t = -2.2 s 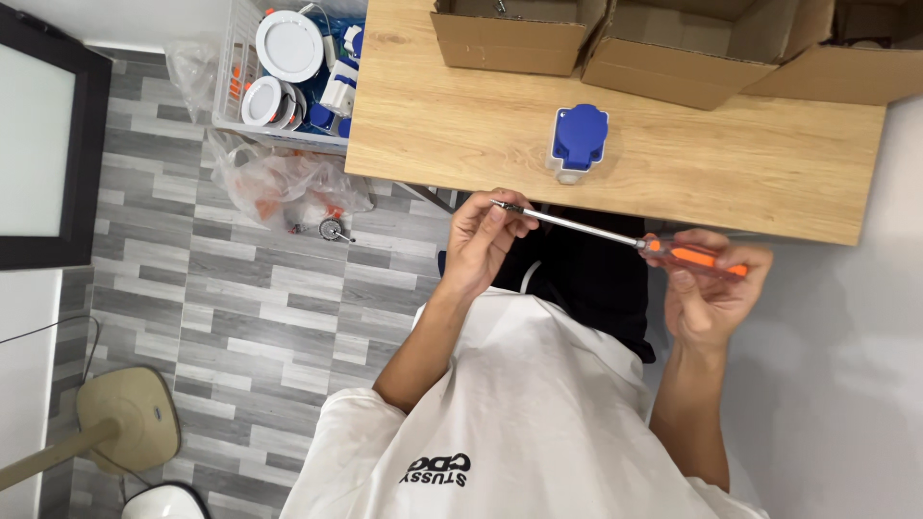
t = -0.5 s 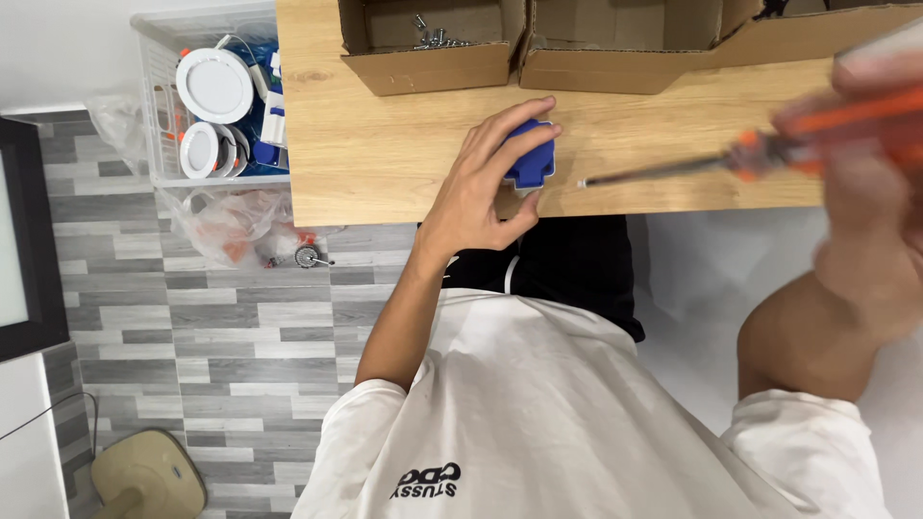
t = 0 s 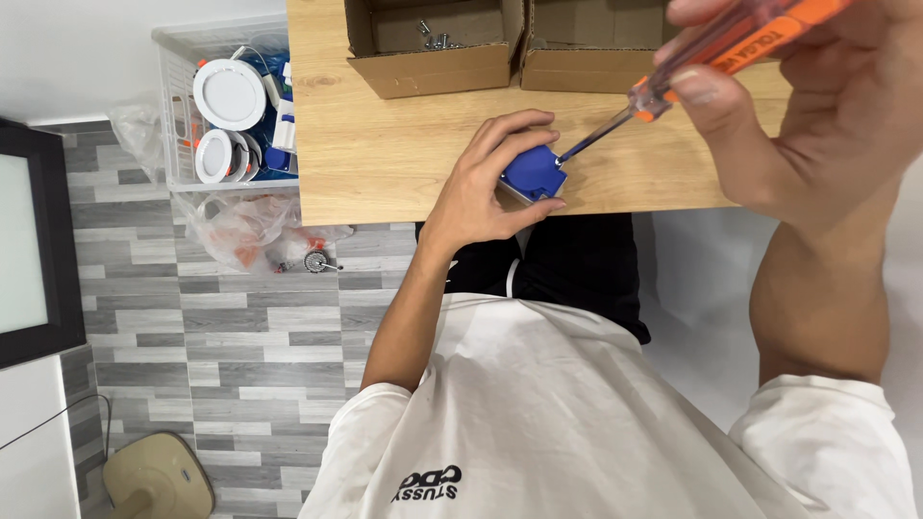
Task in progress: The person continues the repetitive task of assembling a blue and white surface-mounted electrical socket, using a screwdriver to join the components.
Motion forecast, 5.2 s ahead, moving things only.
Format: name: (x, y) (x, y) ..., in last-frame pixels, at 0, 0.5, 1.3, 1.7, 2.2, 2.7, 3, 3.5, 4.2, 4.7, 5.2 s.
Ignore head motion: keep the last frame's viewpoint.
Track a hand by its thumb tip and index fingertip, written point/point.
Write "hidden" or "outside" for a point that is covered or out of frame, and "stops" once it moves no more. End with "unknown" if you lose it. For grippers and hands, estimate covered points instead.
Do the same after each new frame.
orange-handled screwdriver: (639, 107) (624, 102) (604, 111) (603, 104) (596, 119) (592, 114) (595, 128) (596, 118) stops
left hand: (569, 209)/(558, 144) (575, 223)/(561, 148) (571, 235)/(557, 155) (569, 239)/(558, 162) stops
right hand: (688, 68)/(787, 7) (596, 99)/(683, 73) (608, 121)/(646, 93) (560, 93)/(671, 69) (593, 130)/(647, 71) (599, 113)/(646, 67) (620, 134)/(622, 88) (560, 121)/(653, 54) (556, 114)/(665, 56) (590, 139)/(630, 73) (618, 113)/(586, 34)

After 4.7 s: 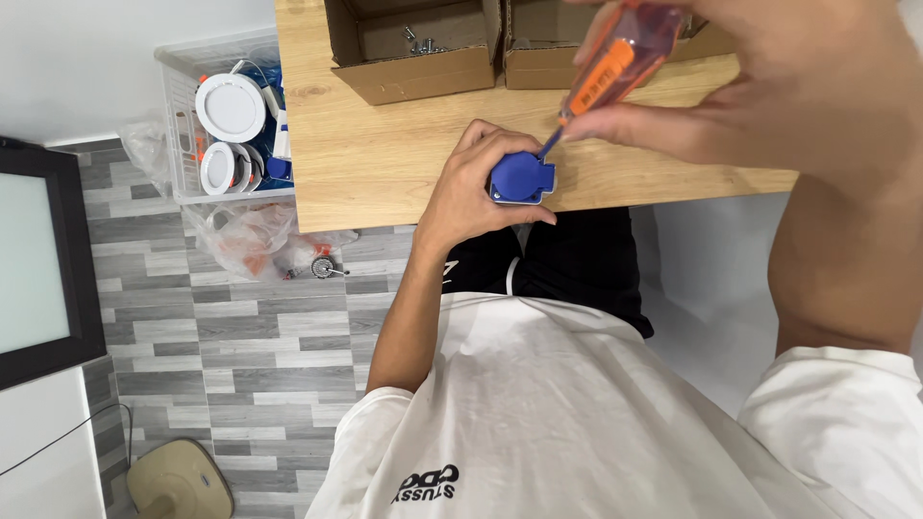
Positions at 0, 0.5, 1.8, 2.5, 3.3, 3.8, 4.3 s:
orange-handled screwdriver: (567, 118) (562, 113) (550, 123) (551, 136) (544, 126) (560, 145) (682, 80)
blue and white electrical socket: (521, 179) (521, 179) (521, 181) (522, 181) (523, 182) (521, 191) (525, 197)
right hand: (562, 136)/(596, 69) (585, 109)/(547, 34) (532, 122)/(566, 19) (571, 129)/(549, 14) (540, 141)/(565, 76) (571, 165)/(569, 133) (740, 68)/(695, 60)

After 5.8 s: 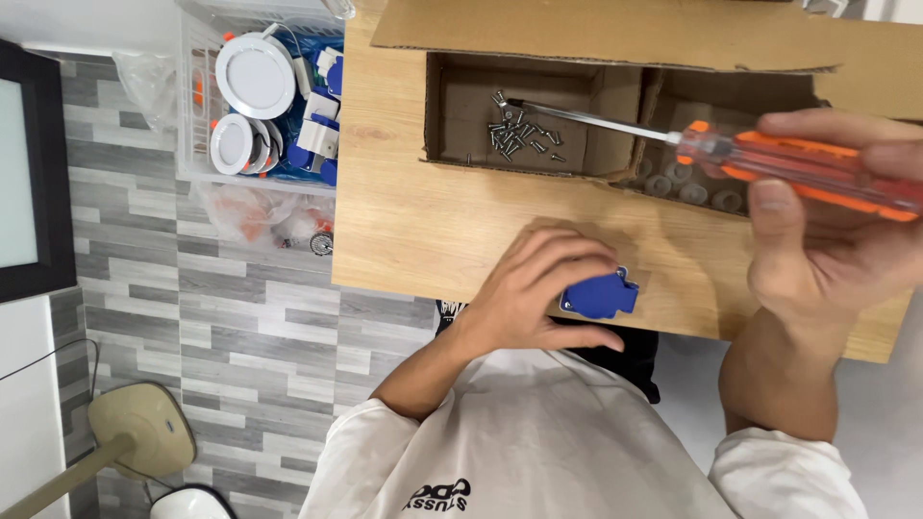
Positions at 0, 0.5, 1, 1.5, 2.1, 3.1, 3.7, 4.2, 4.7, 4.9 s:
orange-handled screwdriver: (675, 140) (732, 290) (678, 333) (672, 345) (665, 350) (749, 426) (795, 415) (721, 459) (716, 406) (713, 395)
small silver screw: (500, 101) (522, 231) (524, 309) (524, 312) (499, 298) (552, 386) (635, 388) (631, 455) (626, 411) (623, 407)
left hand: (624, 357)/(614, 276) (509, 307)/(495, 256) (523, 331)/(532, 321) (531, 330)/(533, 321) (503, 312)/(509, 298) (537, 419)/(566, 375) (606, 337)/(642, 319) (608, 337)/(640, 311) (620, 339)/(641, 312) (619, 339)/(642, 313)
right hand: (775, 185)/(871, 164) (828, 337)/(890, 332) (753, 371)/(795, 368) (739, 383)/(781, 380) (728, 396)/(769, 393) (872, 482)/outside outside/(912, 408) (826, 480)/outside (696, 377)/(887, 366) (681, 398)/(831, 341)

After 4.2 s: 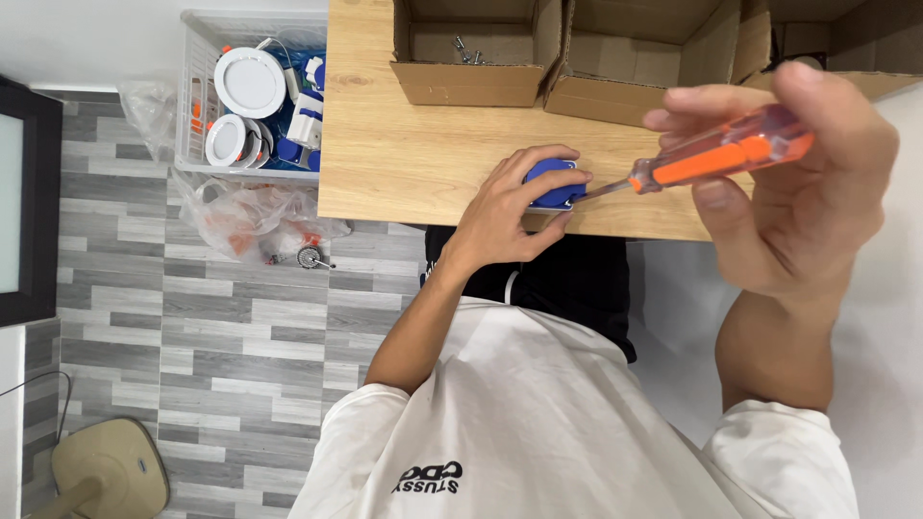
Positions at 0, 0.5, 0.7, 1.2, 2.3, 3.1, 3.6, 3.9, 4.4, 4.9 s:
orange-handled screwdriver: (633, 180) (635, 176) (633, 171) (628, 181) (632, 159) (619, 157) (616, 170) (624, 157) (621, 175) (622, 172)
small silver screw: (568, 203) (570, 206) (568, 206) (570, 207) (574, 208) (574, 208) (576, 211) (577, 209) (583, 212) (585, 214)
right hand: (712, 181)/(798, 90) (621, 166)/(732, 73) (610, 181)/(703, 89) (648, 177)/(704, 73) (596, 156)/(679, 53) (600, 153)/(671, 52) (657, 168)/(672, 48) (608, 156)/(681, 34) (657, 165)/(653, 66) (688, 112)/(664, 51)

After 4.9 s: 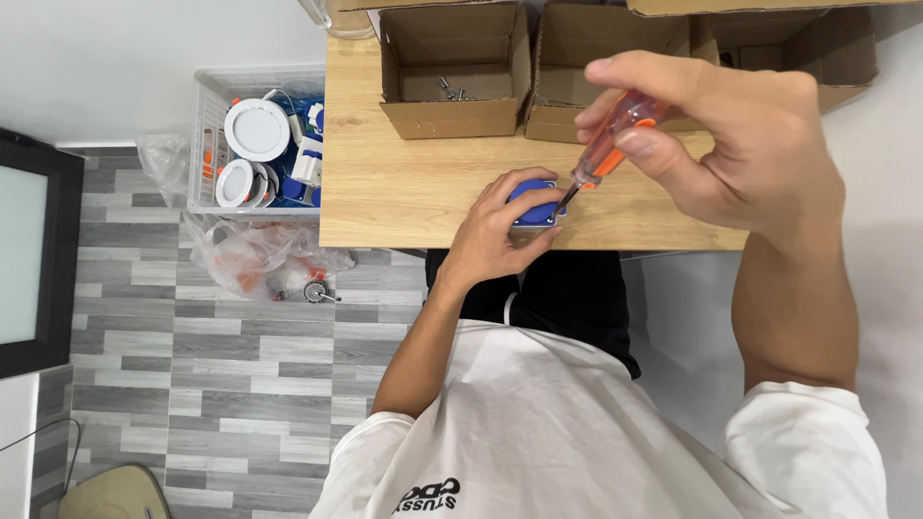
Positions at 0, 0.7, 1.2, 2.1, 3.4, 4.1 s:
right hand: (627, 127)/(603, 78) (565, 162)/(602, 97) (596, 151)/(597, 71) (598, 177)/(599, 70) (614, 181)/(605, 95) (550, 195)/(594, 112)

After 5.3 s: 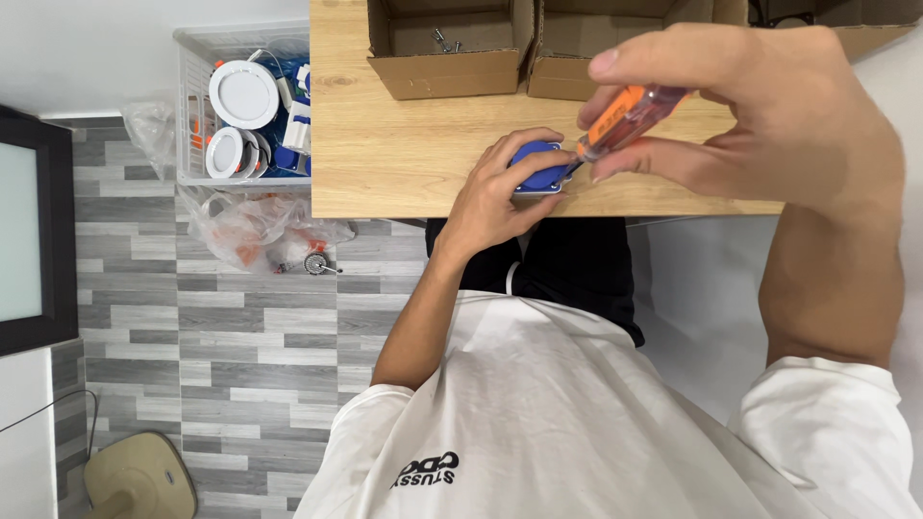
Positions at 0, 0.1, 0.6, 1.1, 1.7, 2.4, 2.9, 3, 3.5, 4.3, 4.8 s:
orange-handled screwdriver: (583, 156) (585, 156) (589, 154) (600, 165) (592, 199) (658, 127) (641, 135) stops
blue and white electrical socket: (538, 169) (537, 170) (536, 175) (540, 176) (542, 176) (545, 179) (543, 171) (546, 168) (546, 163) (555, 156) (553, 169)
left hand: (567, 202)/(576, 163) (568, 203)/(575, 164) (571, 205)/(567, 164) (572, 206)/(575, 169) (572, 209)/(575, 172) (577, 219)/(558, 156) (568, 221)/(543, 146) (566, 219)/(540, 145) (563, 208)/(534, 146) (563, 203)/(546, 145) (565, 207)/(544, 137)
right hand: (595, 168)/(599, 79) (583, 175)/(612, 67) (557, 166)/(592, 95) (573, 166)/(590, 185) (582, 216)/(579, 211) (619, 148)/(652, 134) (606, 158)/(623, 137) (604, 158)/(621, 135) (558, 206)/(560, 125) (582, 197)/(583, 115) (572, 215)/(582, 154)

